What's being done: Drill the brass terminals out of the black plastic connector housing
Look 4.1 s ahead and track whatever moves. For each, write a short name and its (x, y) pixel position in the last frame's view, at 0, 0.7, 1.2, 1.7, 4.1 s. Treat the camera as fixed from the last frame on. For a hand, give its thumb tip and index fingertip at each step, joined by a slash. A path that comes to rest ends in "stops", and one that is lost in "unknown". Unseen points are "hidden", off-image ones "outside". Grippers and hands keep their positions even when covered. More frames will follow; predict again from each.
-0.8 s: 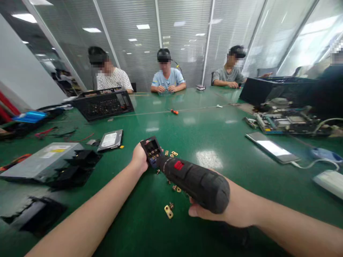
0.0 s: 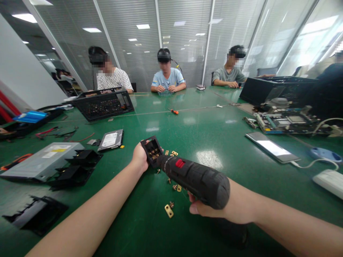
black cordless drill with red switch: (196, 181) (195, 181) (194, 188) (193, 187) hidden
right hand: (192, 214)/(202, 202) (191, 223)/(199, 213) (190, 232)/(186, 216) (196, 234)/(204, 223) unknown

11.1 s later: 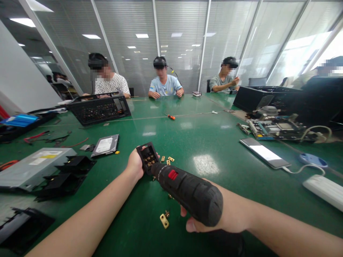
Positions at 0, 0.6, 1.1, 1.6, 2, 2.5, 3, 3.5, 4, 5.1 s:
right hand: (190, 239)/(173, 203) (190, 239)/(193, 215) (190, 240)/(195, 216) (191, 241)/(193, 218) (190, 242)/(193, 218) (190, 244)/(190, 221) (191, 243)/(191, 218) (188, 241)/(197, 218) (186, 237)/(192, 224) (189, 242)/(191, 220)

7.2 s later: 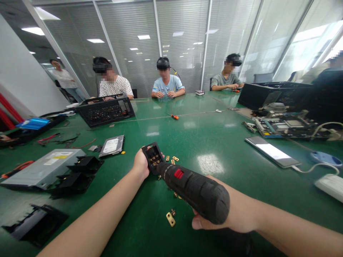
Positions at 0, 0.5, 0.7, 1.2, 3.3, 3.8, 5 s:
black cordless drill with red switch: (195, 192) (196, 190) (196, 191) (195, 191) (191, 199) stops
right hand: (194, 241)/(191, 218) (192, 239)/(186, 212) (193, 240)/(186, 215) (193, 239)/(186, 215) outside/(198, 226) outside/(198, 218) outside/(200, 232)

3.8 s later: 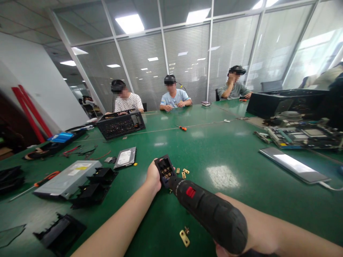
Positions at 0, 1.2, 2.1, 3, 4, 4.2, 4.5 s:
right hand: outside/(216, 237) outside/(220, 252) outside outside/(217, 252) outside/(204, 244) outside/(211, 250) outside/(213, 249)

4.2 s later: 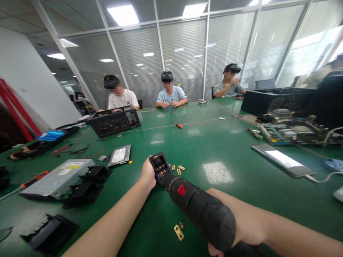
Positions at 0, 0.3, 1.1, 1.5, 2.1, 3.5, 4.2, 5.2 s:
right hand: outside/(203, 243) outside/(205, 242) outside/(197, 238) outside/(208, 243) outside/(198, 238) outside/(201, 241) outside/(201, 241) outside/(214, 243)

